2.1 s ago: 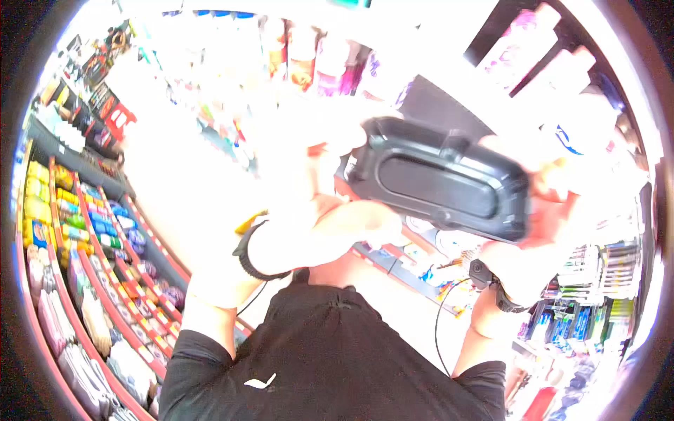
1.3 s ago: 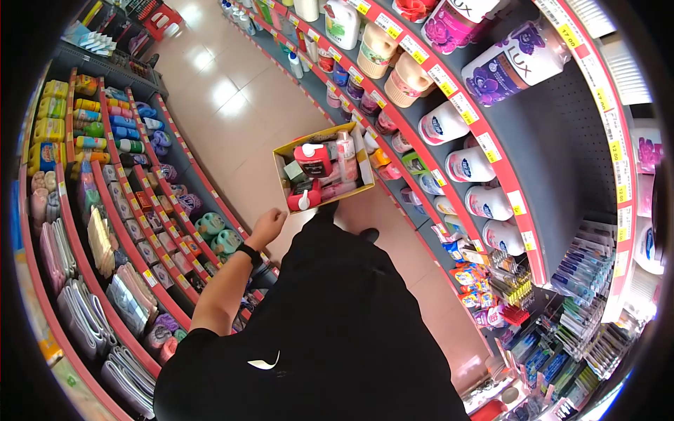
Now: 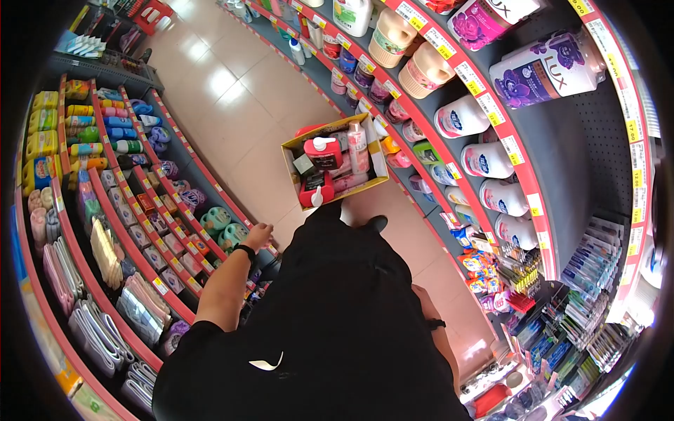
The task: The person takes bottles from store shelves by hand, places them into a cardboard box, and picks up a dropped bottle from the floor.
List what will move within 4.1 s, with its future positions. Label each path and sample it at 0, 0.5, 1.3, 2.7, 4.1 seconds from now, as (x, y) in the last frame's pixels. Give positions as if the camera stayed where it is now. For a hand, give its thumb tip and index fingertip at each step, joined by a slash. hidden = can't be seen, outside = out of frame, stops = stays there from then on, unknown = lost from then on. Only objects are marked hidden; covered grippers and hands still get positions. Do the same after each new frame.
purple LUX pump bottle: (546, 69) (546, 69) (546, 69) (515, 130) (340, 161)
left hand: (271, 225)/(272, 231) (277, 218)/(277, 222) (335, 124)/(339, 123) (514, 144)/(523, 93) (335, 169)/(325, 150)
right hand: (411, 283)/(400, 287) (410, 283)/(403, 290) (536, 190)/(529, 185) (516, 143)/(529, 99) (357, 167)/(351, 153)

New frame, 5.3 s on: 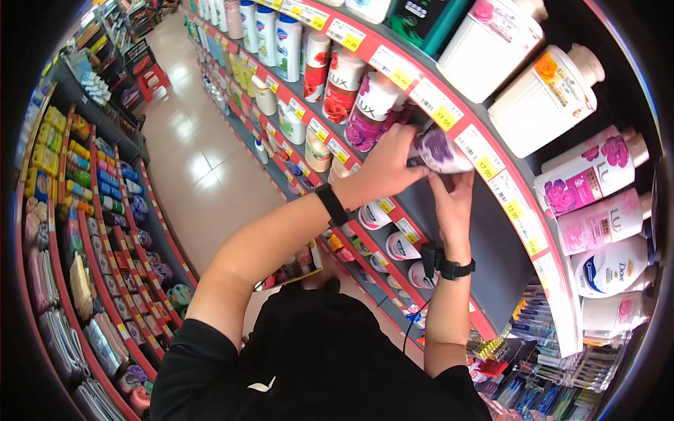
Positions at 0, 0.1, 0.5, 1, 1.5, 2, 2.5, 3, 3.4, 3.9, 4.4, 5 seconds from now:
purple LUX pump bottle: (440, 151) (443, 172) (413, 215) (320, 243) (297, 253) (296, 249) hidden hidden hidden hidden (296, 248) (296, 248)
purple LUX pump bottle: hidden (435, 132) (435, 132) (435, 132) (435, 132) (435, 132) (435, 132) (437, 138) (442, 150) (426, 194) (344, 220) (304, 228)
left hand: (424, 170)/(420, 133) (420, 183)/(426, 148) (388, 223)/(404, 193) (311, 259)/(305, 229) (298, 263)/(288, 246) (294, 258)/(289, 244) (314, 224)/(315, 210) (430, 158)/(423, 125) (440, 163)/(428, 137) (427, 222)/(410, 189) (349, 250)/(332, 217) (306, 258)/(293, 231)
right hand: (431, 177)/(450, 156) (427, 184)/(440, 164) (403, 228)/(425, 189) (317, 254)/(315, 232) (302, 257)/(295, 246) (304, 260)/(304, 243) (364, 221)/(358, 213) (444, 155)/(455, 142) (448, 150)/(455, 141) (440, 195)/(429, 187) (355, 227)/(352, 215) (308, 248)/(310, 232)

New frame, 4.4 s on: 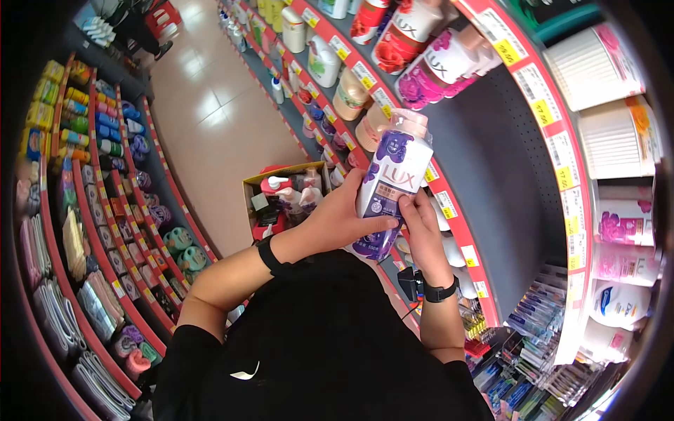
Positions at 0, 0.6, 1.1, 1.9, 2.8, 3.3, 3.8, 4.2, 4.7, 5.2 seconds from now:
purple LUX pump bottle: (392, 187) (338, 186) (274, 206) (267, 216) (267, 199) hidden hidden hidden (261, 201) (261, 201)
pink floral LUX bottle: (439, 68) (439, 68) (439, 68) (439, 68) (439, 68) (439, 69) (454, 100) (442, 158) (324, 188) (317, 191)
left hand: (395, 224)/(375, 180) (336, 221)/(321, 187) (279, 221)/(269, 194) (271, 223)/(267, 201) (260, 199)/(258, 178) (403, 94)/(402, 61) (423, 107)/(429, 71) (409, 154)/(422, 105) (326, 229)/(313, 187) (316, 230)/(304, 188)
right hand: (402, 197)/(396, 180) (338, 210)/(340, 190) (277, 219)/(274, 196) (268, 221)/(268, 199) (302, 205)/(300, 196) (444, 103)/(463, 88) (428, 111)/(449, 89) (408, 161)/(436, 112) (335, 177)/(327, 176) (327, 179)/(320, 178)

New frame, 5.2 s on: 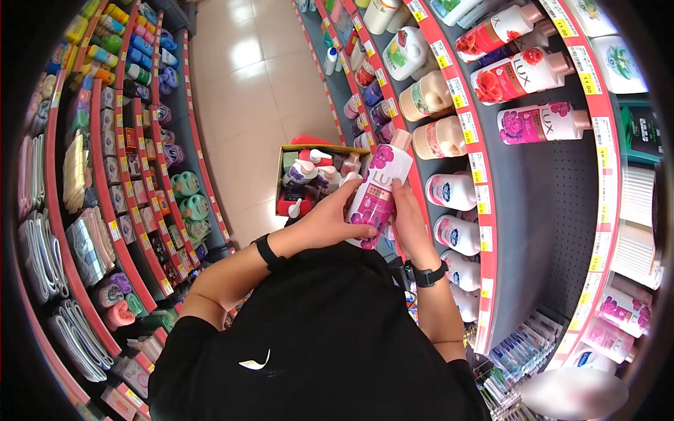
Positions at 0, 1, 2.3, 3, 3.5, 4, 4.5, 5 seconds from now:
pink floral LUX bottle: (379, 189) (367, 194) (346, 189) (347, 159) (343, 160) (341, 170) hidden hidden
left hand: (376, 233)/(368, 184) (353, 220)/(351, 190) (334, 200)/(344, 173) (339, 162)/(351, 143) (346, 166)/(348, 139) (345, 175)/(348, 151) (398, 153)/(404, 139) (533, 140)/(539, 104)
right hand: (396, 183)/(384, 177) (361, 206)/(363, 193) (345, 200)/(346, 174) (340, 165)/(352, 153) (332, 165)/(343, 154) (338, 177)/(344, 170) (433, 170)/(429, 159) (536, 144)/(550, 136)

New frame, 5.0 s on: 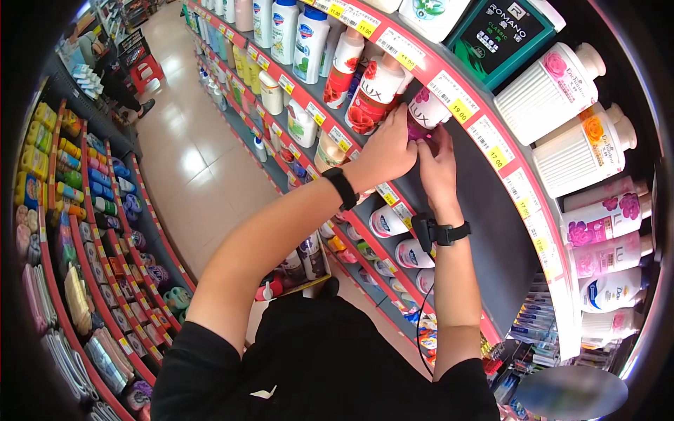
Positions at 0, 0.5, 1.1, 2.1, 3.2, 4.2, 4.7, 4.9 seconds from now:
pink floral LUX bottle: (425, 114) (432, 165) (350, 243) (307, 252) stops
pink floral LUX bottle: hidden (426, 117) (426, 117) (426, 117) (426, 117) (436, 135) (393, 204) (328, 238)
left hand: (414, 140)/(404, 105) (402, 175)/(411, 143) (331, 266)/(328, 237) (304, 262)/(299, 250) (340, 216)/(343, 208) (418, 155)/(415, 120) (369, 231)/(359, 190) (323, 256)/(314, 228)
right hand: (421, 140)/(436, 122) (413, 178)/(426, 153) (342, 265)/(343, 245) (309, 260)/(304, 247) (365, 208)/(362, 196) (429, 152)/(443, 132) (385, 228)/(387, 205) (328, 255)/(326, 241)

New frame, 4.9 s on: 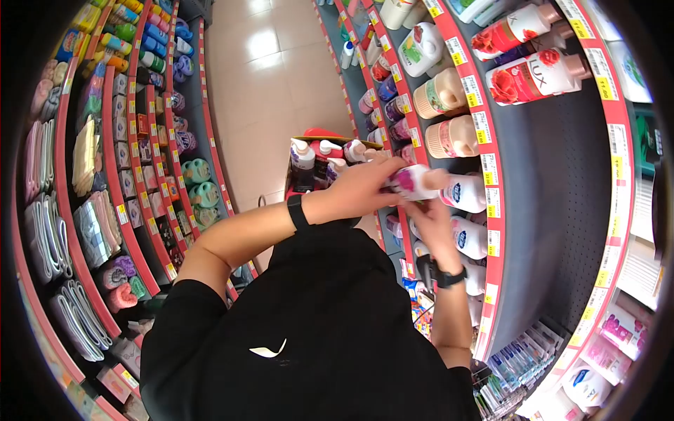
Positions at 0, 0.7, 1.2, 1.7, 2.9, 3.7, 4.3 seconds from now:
pink floral LUX bottle: (415, 183) (335, 192) stops
left hand: (402, 201)/(406, 166) (332, 200)/(328, 185) (317, 193)/(316, 185) (294, 201)/(293, 200) (214, 202)/(214, 204) (218, 139)/(220, 141) (262, 96)/(261, 99)
right hand: (404, 201)/(407, 184) (335, 201)/(339, 184) (359, 213)/(362, 209) (368, 259)/(369, 255) (334, 250)/(334, 247) (307, 245)/(312, 242) (360, 219)/(365, 215)

